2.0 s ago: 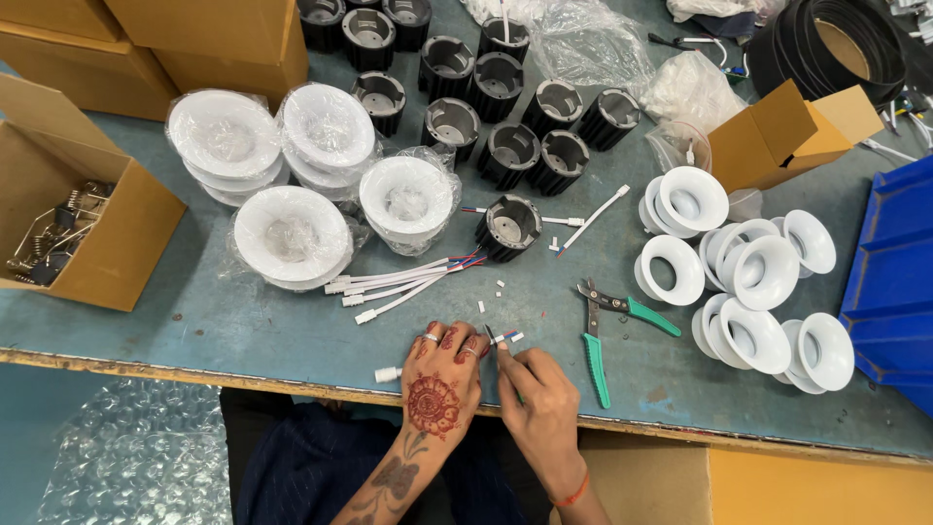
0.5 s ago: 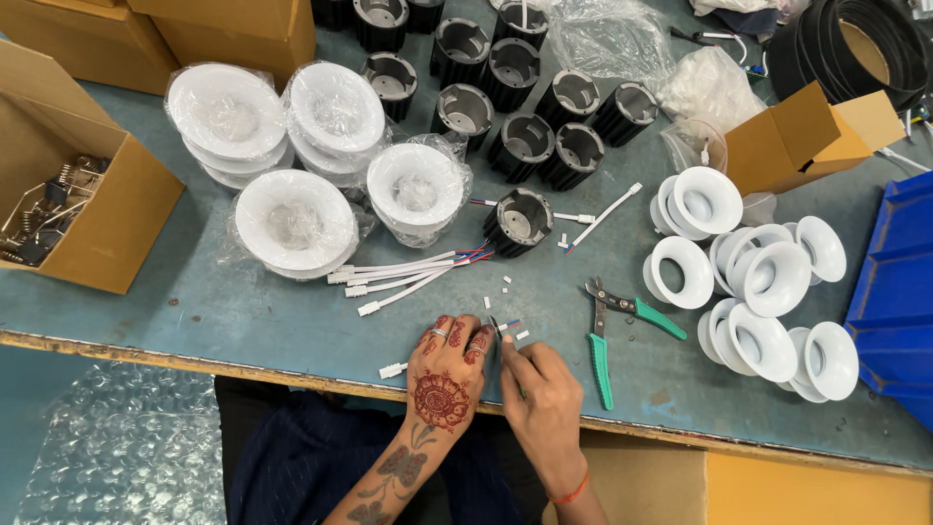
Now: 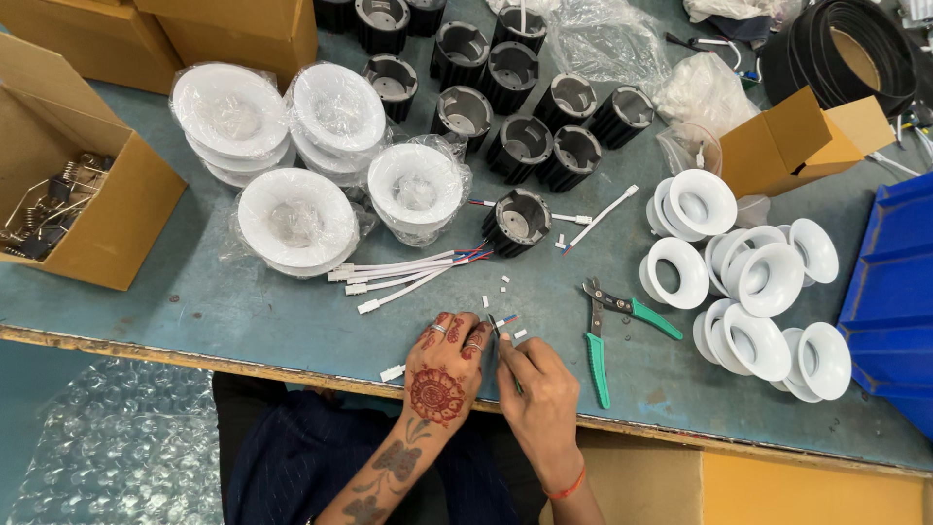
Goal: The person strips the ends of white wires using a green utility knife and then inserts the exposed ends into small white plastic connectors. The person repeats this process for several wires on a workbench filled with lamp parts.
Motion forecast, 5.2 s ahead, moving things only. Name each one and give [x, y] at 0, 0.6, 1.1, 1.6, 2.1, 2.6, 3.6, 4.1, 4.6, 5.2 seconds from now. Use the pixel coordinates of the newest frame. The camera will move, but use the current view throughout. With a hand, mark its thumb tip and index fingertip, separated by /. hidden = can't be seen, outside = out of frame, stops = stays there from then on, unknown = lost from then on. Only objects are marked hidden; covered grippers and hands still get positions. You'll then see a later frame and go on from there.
green utility knife: [506, 354] [506, 349] [506, 352] [496, 344] [496, 345] [497, 342] [494, 339] [498, 333] [507, 335] [497, 335]
left hand: [478, 348]/[486, 325] [474, 344]/[479, 317] [471, 344]/[482, 320] [474, 341]/[479, 321] [472, 337]/[478, 316] [464, 343]/[478, 317] [471, 338]/[477, 316] [468, 331]/[472, 315] [464, 336]/[471, 311] [470, 330]/[472, 312]
right hand: [503, 359]/[501, 341] [503, 353]/[501, 337] [503, 358]/[501, 342] [497, 345]/[494, 330] [498, 346]/[497, 330] [499, 345]/[497, 328] [494, 342]/[492, 329] [495, 333]/[494, 318] [508, 337]/[508, 318] [499, 338]/[496, 322]

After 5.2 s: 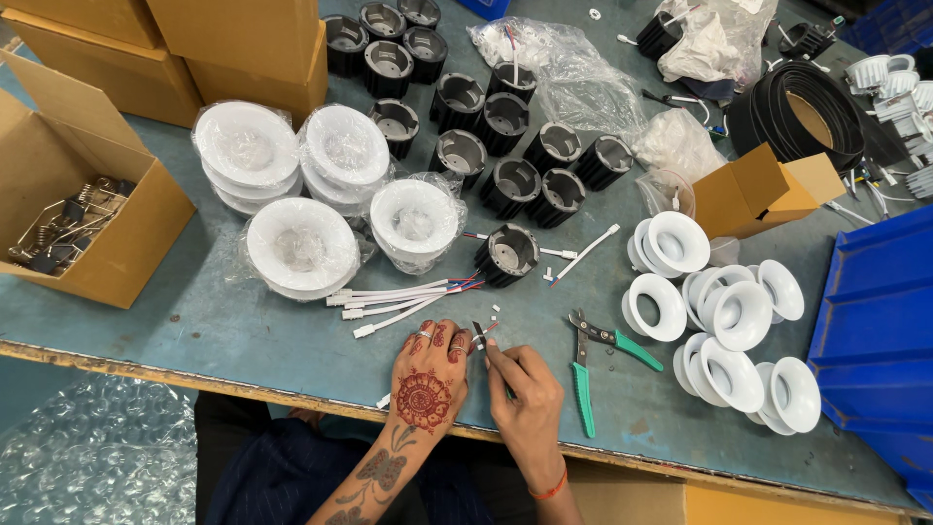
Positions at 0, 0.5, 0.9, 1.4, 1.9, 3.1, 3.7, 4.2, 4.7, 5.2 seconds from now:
green utility knife: [491, 357] [488, 352] [486, 350] [539, 339] [554, 341] stops
white wire with connector: [436, 366] [434, 359] [434, 357] [433, 360] [461, 419] [497, 474] [488, 438] [527, 464] [510, 441] [512, 453]
left hand: [464, 353]/[466, 336] [458, 355]/[466, 332] [462, 353]/[465, 331] [462, 349]/[463, 340] [473, 381]/[482, 355] [501, 443]/[486, 416] [490, 436]/[489, 407] [500, 472]/[530, 459] [491, 454]/[518, 433] [497, 452]/[504, 445]
right hand: [493, 361]/[490, 344] [489, 354]/[485, 340] [485, 352]/[482, 338] [543, 340]/[545, 321] [494, 380]/[502, 349] [520, 451]/[530, 437] [516, 430]/[523, 411] [536, 419]/[527, 406] [511, 451]/[537, 407] [509, 457]/[521, 420]

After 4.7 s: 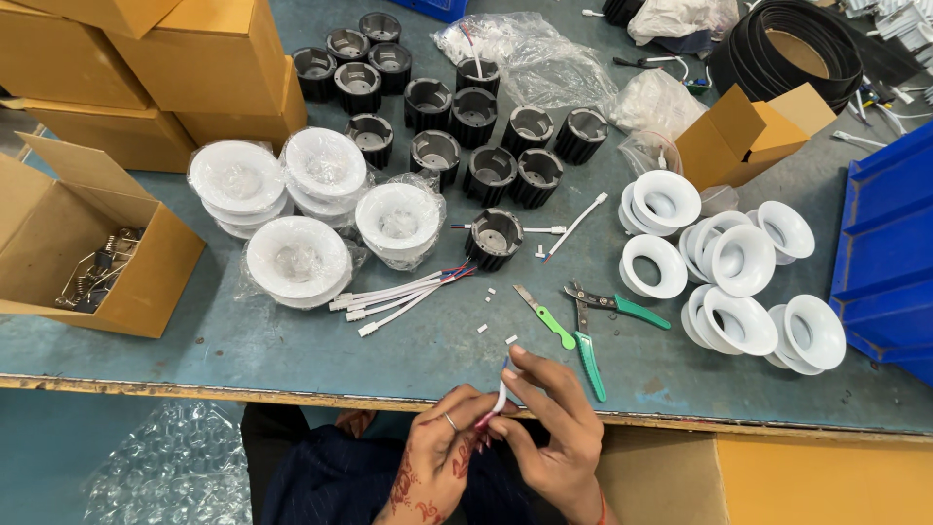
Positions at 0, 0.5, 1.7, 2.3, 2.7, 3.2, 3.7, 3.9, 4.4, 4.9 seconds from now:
white wire with connector: [494, 410] [500, 422] [500, 416] [501, 430] [501, 432] [482, 416] [484, 440] [497, 447] [464, 429] [491, 443]
left hand: [483, 426]/[505, 403] [487, 423]/[493, 416] [490, 414]/[486, 390] [493, 427]/[500, 406] [494, 426]/[501, 404] [468, 430]/[476, 404] [470, 447]/[486, 425] [484, 445]/[499, 439] [468, 435]/[478, 406] [473, 453]/[493, 433]
right hand: [494, 418]/[508, 371] [498, 426]/[503, 389] [497, 413]/[501, 398] [493, 425]/[498, 412] [492, 428]/[499, 412] [490, 423]/[495, 404] [517, 445]/[509, 433] [521, 447]/[517, 449] [498, 419]/[501, 404] [519, 429]/[515, 420]

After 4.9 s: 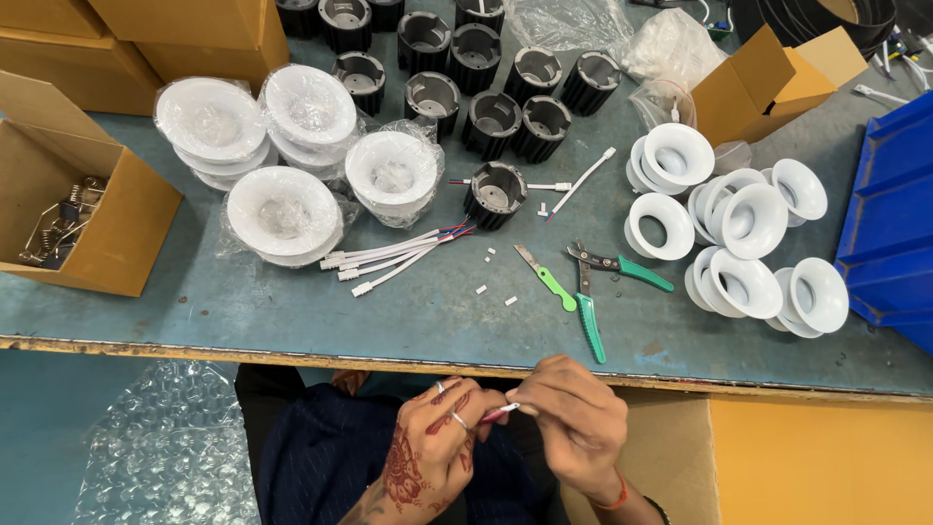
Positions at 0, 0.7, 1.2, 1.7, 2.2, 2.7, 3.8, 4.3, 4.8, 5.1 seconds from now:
white wire with connector: [496, 413] [497, 405] [484, 449] [511, 412] [508, 413] [516, 419] [509, 395] [508, 405] [489, 416] [475, 440]
left hand: [476, 422]/[498, 404] [480, 412]/[512, 406] [497, 415]/[497, 452] [492, 424]/[517, 399] [488, 404]/[460, 389] [496, 409]/[473, 386] [483, 418]/[508, 388] [482, 403]/[483, 393] [457, 428]/[477, 403] [433, 454]/[449, 419]
right hand: [524, 399]/[521, 391] [525, 386]/[532, 371] [519, 413]/[515, 399] [517, 405]/[521, 373] [503, 417]/[503, 396] [508, 417]/[511, 400] [498, 405]/[508, 351] [498, 402]/[499, 385] [504, 430]/[504, 408] [522, 444]/[522, 431]

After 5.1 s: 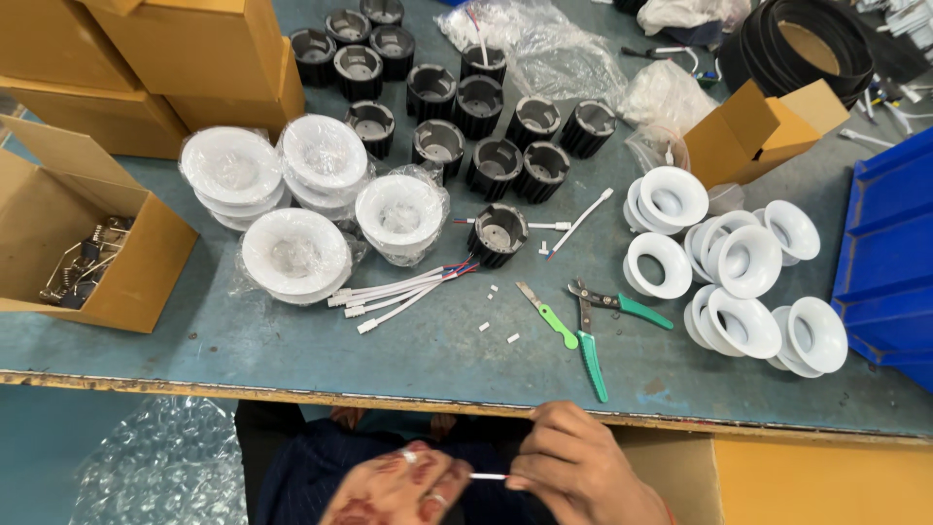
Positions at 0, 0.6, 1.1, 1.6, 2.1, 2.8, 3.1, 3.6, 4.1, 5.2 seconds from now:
green utility knife: [547, 314] [557, 320] [549, 314] [549, 314] [549, 314] [533, 348] [506, 360] [501, 361] [500, 362] [495, 351]
white wire with connector: [478, 475] [401, 297] stops
white wire with connector: [535, 225] [535, 225] [541, 224] [577, 244] [487, 324] [441, 351] [443, 344] [441, 341] [443, 351] [443, 349]
left hand: [436, 489]/[453, 453] [423, 304]/[438, 272] [405, 290]/[411, 258] [422, 307]/[423, 288] [463, 348]/[472, 329] [476, 352]/[478, 339] [474, 348]/[476, 339] [471, 354]/[476, 337] [475, 352]/[479, 345] [468, 358]/[479, 338]
right hand: [525, 480]/[525, 467] [538, 321]/[540, 295] [548, 233]/[542, 217] [579, 285]/[582, 280] [535, 337]/[539, 322] [533, 350]/[532, 331] [507, 366]/[503, 341] [499, 360]/[499, 346] [498, 358]/[497, 354] [497, 358]/[493, 344]

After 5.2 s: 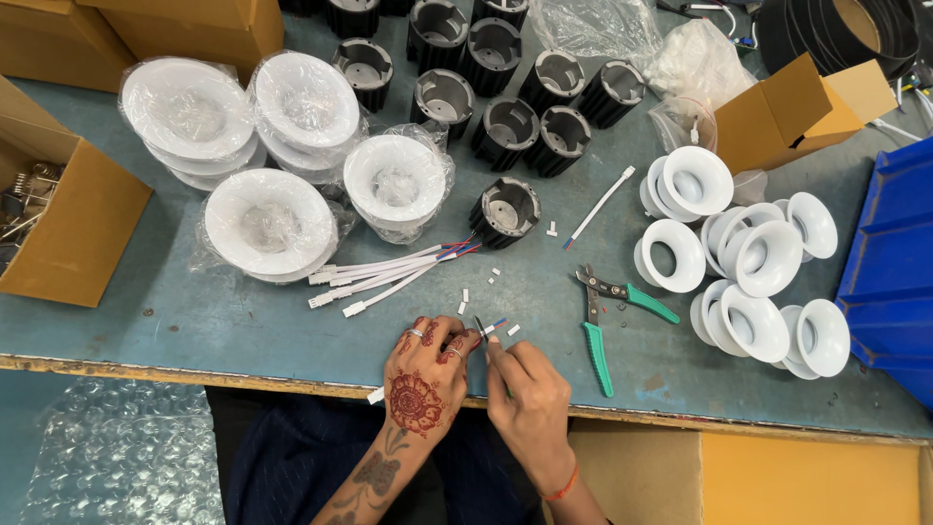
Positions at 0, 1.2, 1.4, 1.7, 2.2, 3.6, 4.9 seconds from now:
green utility knife: [494, 356] [492, 361] [491, 360] [490, 356] [488, 354] [483, 350] [495, 308]
white wire with connector: [440, 357] [433, 352] [434, 350] [434, 350] [433, 351] [432, 351] [417, 332]
left hand: [461, 356]/[474, 335] [459, 354]/[466, 327] [457, 354]/[465, 325] [459, 355]/[468, 327] [457, 356]/[471, 333] [458, 353]/[468, 328] [450, 346]/[447, 320]
right hand: [493, 359]/[490, 345] [491, 360]/[487, 346] [492, 363]/[488, 349] [490, 358]/[486, 342] [488, 357]/[484, 343] [485, 350]/[481, 340] [492, 309]/[492, 296]

